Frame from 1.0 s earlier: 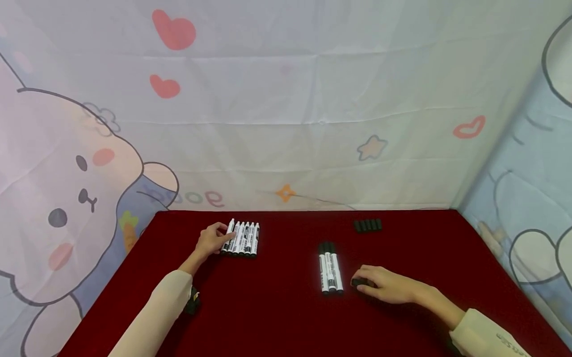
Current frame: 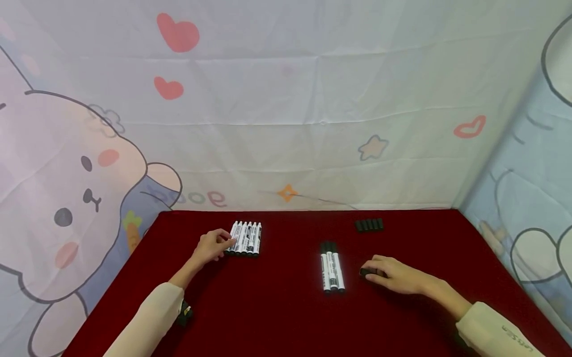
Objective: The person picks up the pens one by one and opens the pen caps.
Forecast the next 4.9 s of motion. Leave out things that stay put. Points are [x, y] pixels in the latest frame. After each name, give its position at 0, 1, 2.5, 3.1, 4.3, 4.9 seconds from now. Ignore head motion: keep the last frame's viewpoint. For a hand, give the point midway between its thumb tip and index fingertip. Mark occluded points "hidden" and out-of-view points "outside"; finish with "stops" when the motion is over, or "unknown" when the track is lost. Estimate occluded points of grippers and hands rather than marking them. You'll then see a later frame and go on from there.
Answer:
black pen cap: [366, 272] [391, 248] [385, 224] stops
white marker pen: [325, 272] [325, 272] [325, 272] [326, 271] [307, 272] [305, 271]
black pen cap: [324, 248] [324, 248] [324, 248] [324, 247] [324, 265] hidden
left hand: [235, 237] [250, 241] [320, 256] [320, 256] [299, 265] [306, 262]
right hand: [357, 269] [379, 247] [384, 215] [373, 219] [340, 254] [320, 270]

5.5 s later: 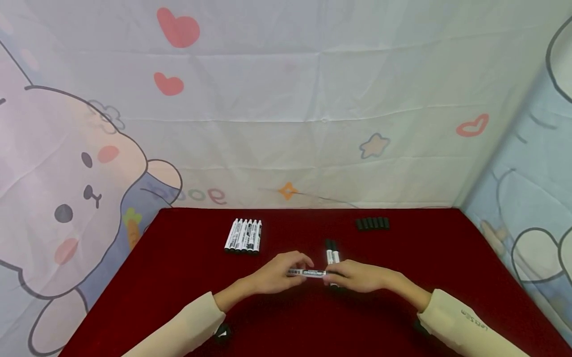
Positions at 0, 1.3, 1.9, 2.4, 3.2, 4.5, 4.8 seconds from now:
white marker pen: [307, 273] [269, 258] [276, 265] [268, 261] [253, 257] [224, 235] [221, 233]
black pen cap: hidden [378, 250] [361, 269] [362, 272] [359, 277] stops
left hand: [307, 267] [273, 256] [279, 260] [272, 253] [258, 248] [230, 227] [228, 225]
right hand: [322, 277] [366, 255] [351, 266] [350, 272] stops

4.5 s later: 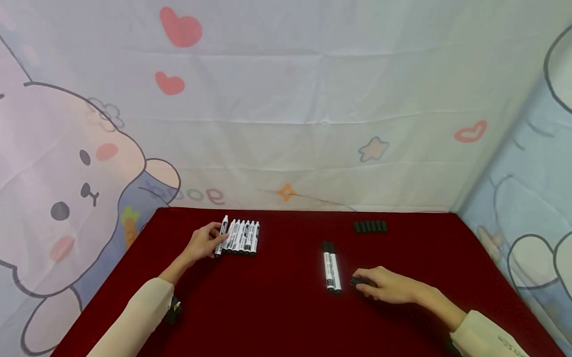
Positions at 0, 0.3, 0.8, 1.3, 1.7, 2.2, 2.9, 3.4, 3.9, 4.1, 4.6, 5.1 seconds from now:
black pen cap: [357, 282] [358, 282] [360, 283] [361, 284] [362, 283] [369, 274] [381, 255] [392, 226] stops
left hand: [228, 227] [226, 226] [227, 225] [227, 224] [232, 226] [246, 232] [265, 245] [276, 252] [286, 257] [288, 259] [295, 260] [312, 257]
right hand: [348, 278] [349, 279] [351, 280] [352, 281] [353, 278] [359, 271] [370, 253] [381, 224] [383, 220] [383, 221] [386, 223] [382, 228]

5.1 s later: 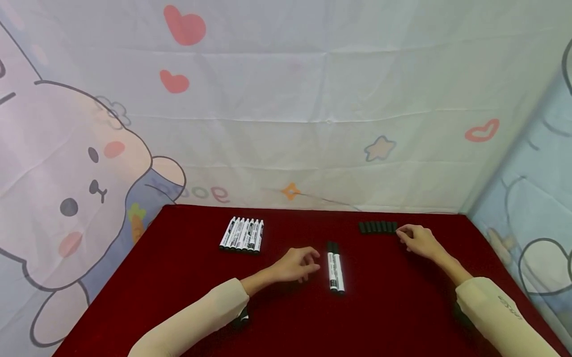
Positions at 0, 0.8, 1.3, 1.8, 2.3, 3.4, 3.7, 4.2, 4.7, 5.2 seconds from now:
white marker pen: [332, 272] [333, 272] [324, 272] [309, 270] [312, 266] [311, 270] [314, 270] [315, 271] [292, 255] [292, 260]
black pen cap: [329, 247] [330, 248] [330, 248] [326, 255] [337, 273] hidden hidden hidden hidden [361, 264]
left hand: [315, 257] [328, 255] [323, 259] [309, 262] [309, 256] [315, 263] [317, 267] [313, 269] [289, 256] [290, 260]
right hand: [388, 229] [378, 234] [377, 237] [371, 241] [352, 247] [324, 270] [326, 273] [328, 275] unknown

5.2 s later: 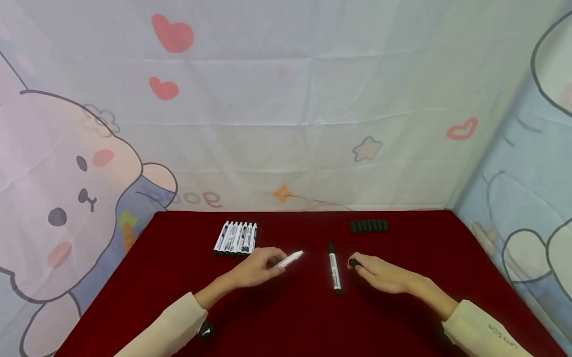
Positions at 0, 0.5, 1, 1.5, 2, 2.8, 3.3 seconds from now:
white marker pen: [286, 261] [271, 259] [262, 260] [249, 254] [232, 246] [214, 237] [215, 237]
black pen cap: [354, 262] [355, 269] [355, 271] [356, 273] [356, 276] stops
left hand: [285, 261] [274, 254] [267, 251] [255, 245] [239, 237] [222, 229] [222, 230]
right hand: [345, 261] [344, 267] [345, 271] [345, 273] stops

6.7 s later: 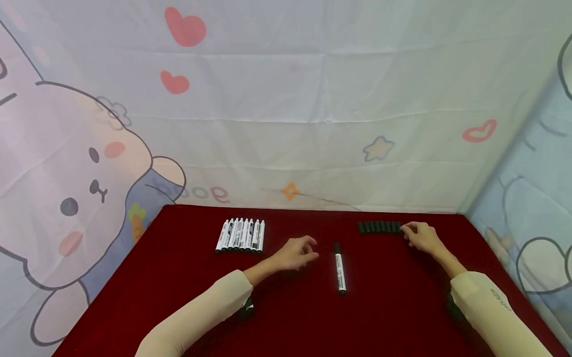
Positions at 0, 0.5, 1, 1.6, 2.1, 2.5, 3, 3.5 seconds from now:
white marker pen: [341, 273] [343, 273] [327, 277] [299, 274] [305, 270] [307, 269] [307, 270] [310, 275]
black pen cap: [337, 248] [342, 248] [348, 264] [324, 260] [328, 269] [326, 272] hidden hidden
left hand: [314, 245] [339, 260] [330, 264] [306, 262] [306, 261] [309, 261] [311, 265] [309, 270]
right hand: [393, 225] [387, 228] [382, 231] [357, 237] [327, 253] [321, 268] [320, 272] [320, 275]

